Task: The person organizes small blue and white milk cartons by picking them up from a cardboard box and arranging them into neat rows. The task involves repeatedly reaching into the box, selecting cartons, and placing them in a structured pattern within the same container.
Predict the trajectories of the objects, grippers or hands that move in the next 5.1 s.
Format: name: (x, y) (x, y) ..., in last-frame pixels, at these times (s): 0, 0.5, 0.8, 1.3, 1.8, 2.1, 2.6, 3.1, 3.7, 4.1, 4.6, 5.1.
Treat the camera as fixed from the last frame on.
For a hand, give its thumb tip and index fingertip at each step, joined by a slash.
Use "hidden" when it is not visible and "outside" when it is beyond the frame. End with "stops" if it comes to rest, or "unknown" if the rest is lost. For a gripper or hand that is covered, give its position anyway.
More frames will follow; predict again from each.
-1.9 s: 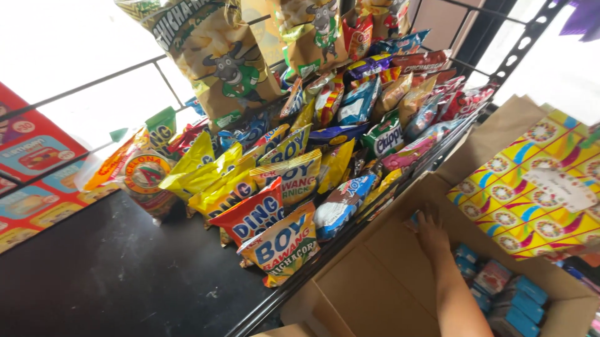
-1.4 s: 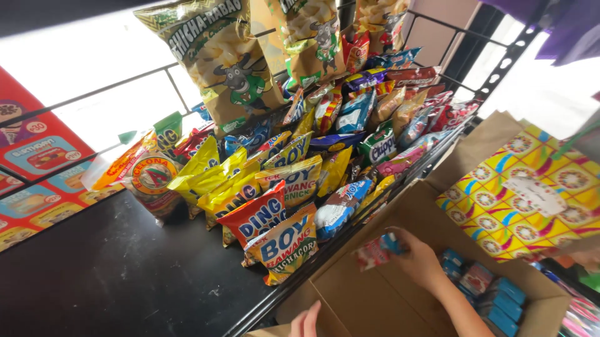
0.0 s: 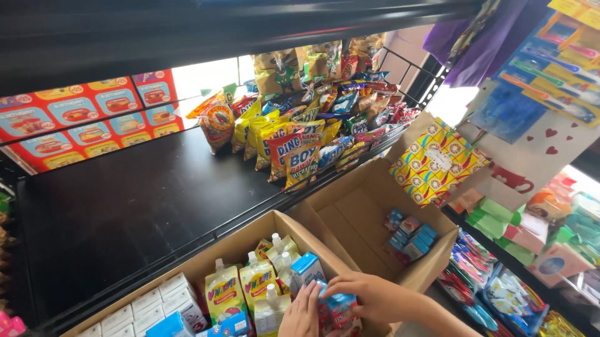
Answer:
small pink and blue milk carton: (409, 226) (409, 226) (409, 226) (415, 227) (409, 238) (404, 238) (353, 221) (326, 218) (317, 210) (277, 286) outside outside
small pink and blue milk carton: hidden hidden hidden hidden hidden (397, 248) (397, 248) (399, 254) (349, 208) (336, 260) outside outside
left hand: (335, 325)/(317, 283) (326, 321)/(318, 281) (350, 313)/(332, 270) (343, 286)/(343, 277) (361, 255)/(358, 242) (354, 241)/(350, 227) (359, 225)/(347, 216) (329, 221)/(324, 217) (328, 214)/(315, 207) (297, 300)/(277, 281) outside outside
right hand: (352, 313)/(325, 297) (349, 323)/(329, 311) (356, 278)/(348, 266) (397, 240)/(407, 228) (403, 244)/(415, 232) (397, 242)/(413, 229) (353, 237)/(360, 203) (396, 261)/(394, 251) (360, 206)/(355, 200) (354, 258)/(340, 237) outside outside

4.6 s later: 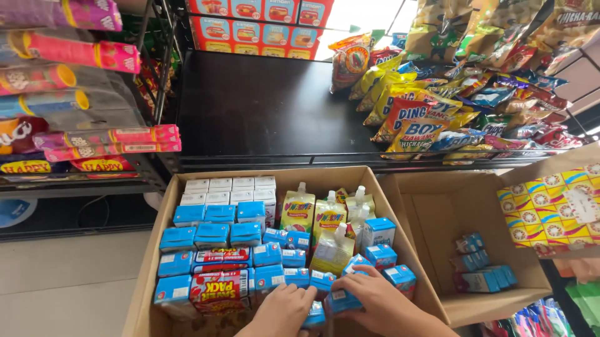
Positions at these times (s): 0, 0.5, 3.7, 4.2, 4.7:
small pink and blue milk carton: (343, 300) (324, 303) hidden hidden hidden
small pink and blue milk carton: hidden hidden (449, 270) (418, 229) (414, 220)
small pink and blue milk carton: hidden hidden (472, 247) (472, 247) (464, 261)
right hand: (339, 319)/(335, 288) (331, 306)/(318, 290) (451, 275)/(458, 263) (445, 223)/(437, 217) (451, 267)/(459, 263)

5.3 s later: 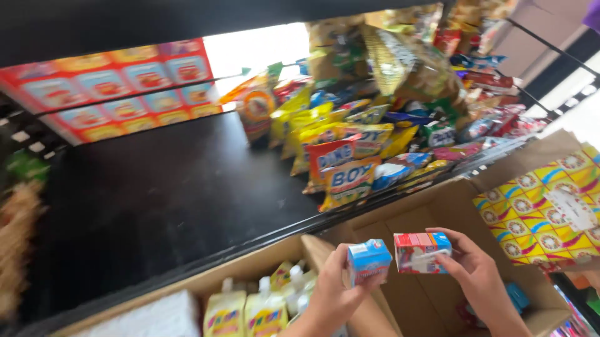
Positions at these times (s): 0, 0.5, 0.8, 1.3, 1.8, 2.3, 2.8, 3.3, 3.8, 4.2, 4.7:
small pink and blue milk carton: (367, 263) outside outside outside outside hidden hidden hidden hidden hidden hidden
small pink and blue milk carton: (422, 253) outside outside outside outside hidden hidden hidden hidden hidden hidden
small pink and blue milk carton: hidden hidden hidden hidden hidden hidden hidden (479, 290) (481, 300) (415, 289) (403, 280)
left hand: (381, 277)/(363, 260) outside outside outside outside outside outside outside outside/(383, 319) (418, 314)/(405, 262) (413, 293)/(399, 273)
right hand: (440, 255)/(432, 233) outside/(280, 332) outside outside outside outside (429, 316)/(421, 302) (456, 299)/(458, 292) (472, 309)/(480, 296) (425, 300)/(418, 284) (467, 275)/(489, 266)

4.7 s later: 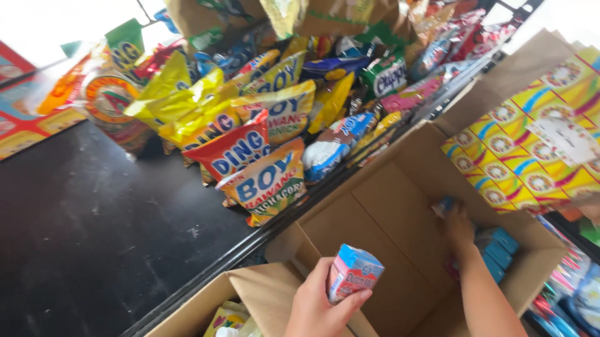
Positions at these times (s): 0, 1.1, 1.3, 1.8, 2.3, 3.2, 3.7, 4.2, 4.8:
small pink and blue milk carton: (353, 275) (314, 306) outside outside outside outside hidden hidden hidden
small pink and blue milk carton: (444, 207) (406, 224) (391, 324) outside outside outside hidden hidden hidden
white and blue Hydro Aid carton: (491, 265) (491, 265) (491, 265) (491, 265) (491, 265) (491, 265) (491, 265) (491, 265) (462, 271)
left hand: (367, 291)/(348, 264) outside/(312, 291) outside outside outside outside outside outside outside/(383, 323)
right hand: (434, 213)/(455, 198) (436, 224)/(425, 202) (433, 323)/(408, 275) outside outside outside outside (443, 268)/(450, 260) (466, 275)/(472, 258)

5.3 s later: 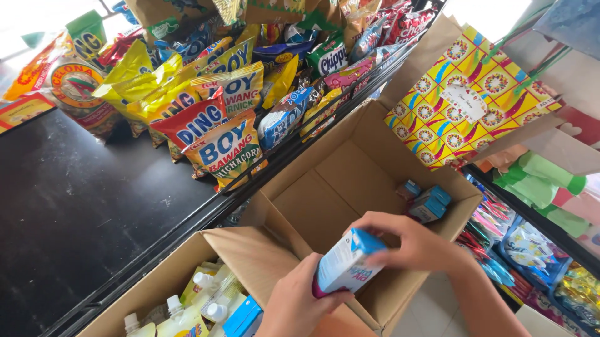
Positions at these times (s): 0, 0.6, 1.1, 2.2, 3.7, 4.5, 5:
white and blue Hydro Aid carton: (349, 263) (342, 255) (325, 250) outside outside hidden hidden
white and blue Hydro Aid carton: (427, 209) (425, 210) (372, 219) outside hidden hidden hidden
white and blue Hydro Aid carton: (439, 196) (439, 196) (439, 196) (439, 196) (439, 196) (425, 206) (385, 213)
left hand: (348, 296)/(328, 269) (344, 286)/(317, 267) (334, 275)/(308, 263) outside outside unknown
right hand: (372, 254)/(355, 234) (422, 220)/(431, 204) (374, 216)/(380, 196) outside (337, 267)/(330, 253) (428, 204)/(438, 197) (390, 211)/(403, 191)

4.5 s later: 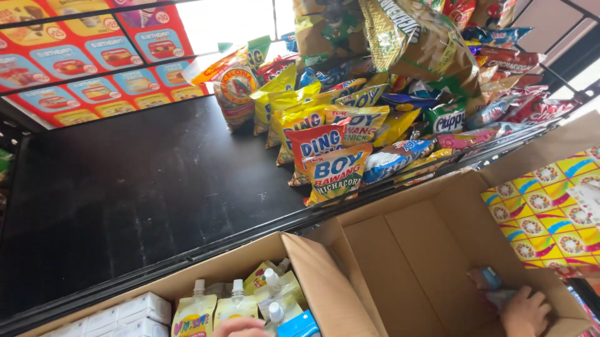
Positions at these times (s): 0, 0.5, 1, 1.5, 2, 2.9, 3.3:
white and blue Hydro Aid carton: (502, 300) (455, 286) (386, 294) (343, 290) (357, 287) outside outside
small pink and blue milk carton: (485, 278) (485, 275) (485, 273) (485, 272) (453, 266) outside outside
right hand: (508, 298)/(523, 295) (465, 287)/(486, 272) (477, 253)/(475, 247) (467, 285)/(469, 268) (459, 269)/(446, 263) outside outside

